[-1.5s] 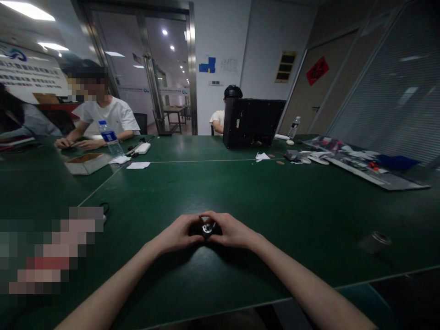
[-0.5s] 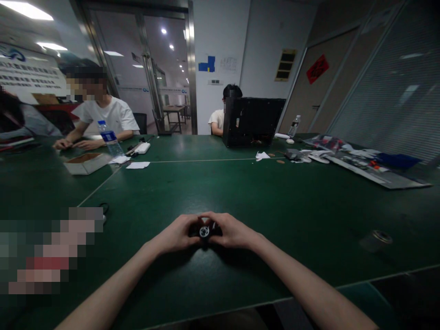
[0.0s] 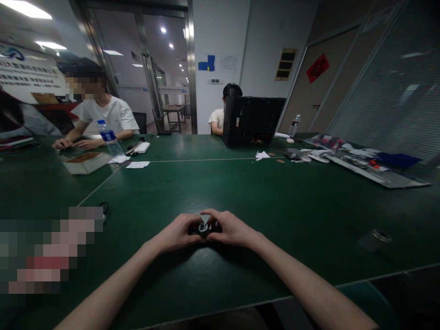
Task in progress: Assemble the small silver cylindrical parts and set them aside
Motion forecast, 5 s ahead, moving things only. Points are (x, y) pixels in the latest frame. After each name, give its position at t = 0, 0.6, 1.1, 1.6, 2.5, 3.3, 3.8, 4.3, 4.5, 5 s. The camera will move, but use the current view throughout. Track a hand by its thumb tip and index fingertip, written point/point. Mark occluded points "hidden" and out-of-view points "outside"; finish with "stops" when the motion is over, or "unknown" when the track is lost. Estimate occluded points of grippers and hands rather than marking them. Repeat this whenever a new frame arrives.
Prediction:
left hand: (207, 240)/(207, 232) (206, 236)/(203, 232) (207, 237)/(199, 235) (208, 239)/(201, 233) (206, 242)/(203, 234) (207, 238)/(203, 235) (207, 241)/(203, 234) (202, 234)/(198, 229) (202, 235)/(199, 228) (204, 239)/(205, 230)
right hand: (209, 241)/(200, 214) (210, 237)/(202, 218) (210, 237)/(205, 229) (209, 238)/(203, 225) (215, 238)/(208, 228) (214, 236)/(207, 227) (214, 235)/(207, 227) (210, 236)/(206, 225) (210, 234)/(206, 223) (211, 234)/(204, 217)

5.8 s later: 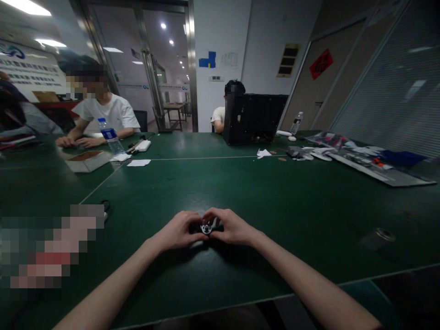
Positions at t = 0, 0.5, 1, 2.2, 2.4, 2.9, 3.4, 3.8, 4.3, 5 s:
left hand: (209, 238)/(207, 231) (208, 233)/(207, 229) (207, 232)/(204, 229) (206, 236)/(203, 230) (206, 237)/(202, 231) (206, 236)/(203, 232) (206, 236)/(203, 231) (206, 235)/(204, 230) (206, 230)/(204, 229) (205, 225)/(205, 229)

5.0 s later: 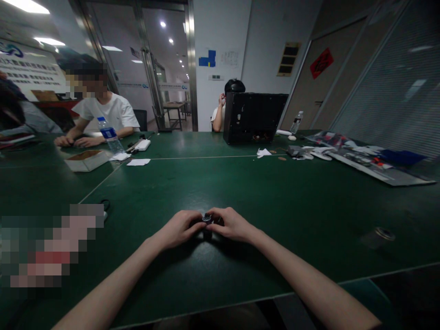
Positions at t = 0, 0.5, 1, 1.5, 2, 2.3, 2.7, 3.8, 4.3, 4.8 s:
left hand: (205, 224)/(204, 228) (206, 228)/(204, 228) (206, 232)/(204, 228) stops
right hand: (208, 229)/(205, 219) (209, 234)/(207, 222) (209, 237)/(206, 223) (211, 236)/(205, 224) (212, 237)/(206, 225) (211, 236)/(203, 224) stops

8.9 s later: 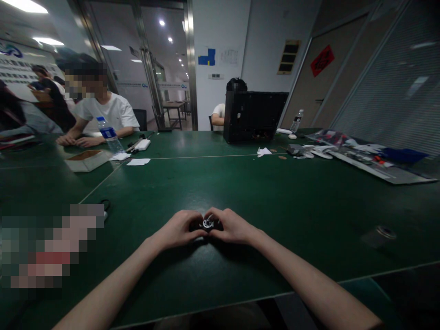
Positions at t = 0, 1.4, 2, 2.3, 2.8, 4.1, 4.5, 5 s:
left hand: (207, 234)/(203, 229) (203, 221)/(207, 221) (205, 223)/(206, 227) (206, 221)/(206, 230) (207, 220)/(203, 232) (207, 227)/(208, 223) (206, 223)/(207, 222) (204, 216)/(202, 223)
right hand: (211, 235)/(204, 221) (212, 225)/(208, 216) (207, 227)/(209, 217) (206, 226)/(212, 218) (205, 223)/(212, 221) (208, 231)/(208, 218) (209, 227)/(206, 215) (209, 228)/(204, 211)

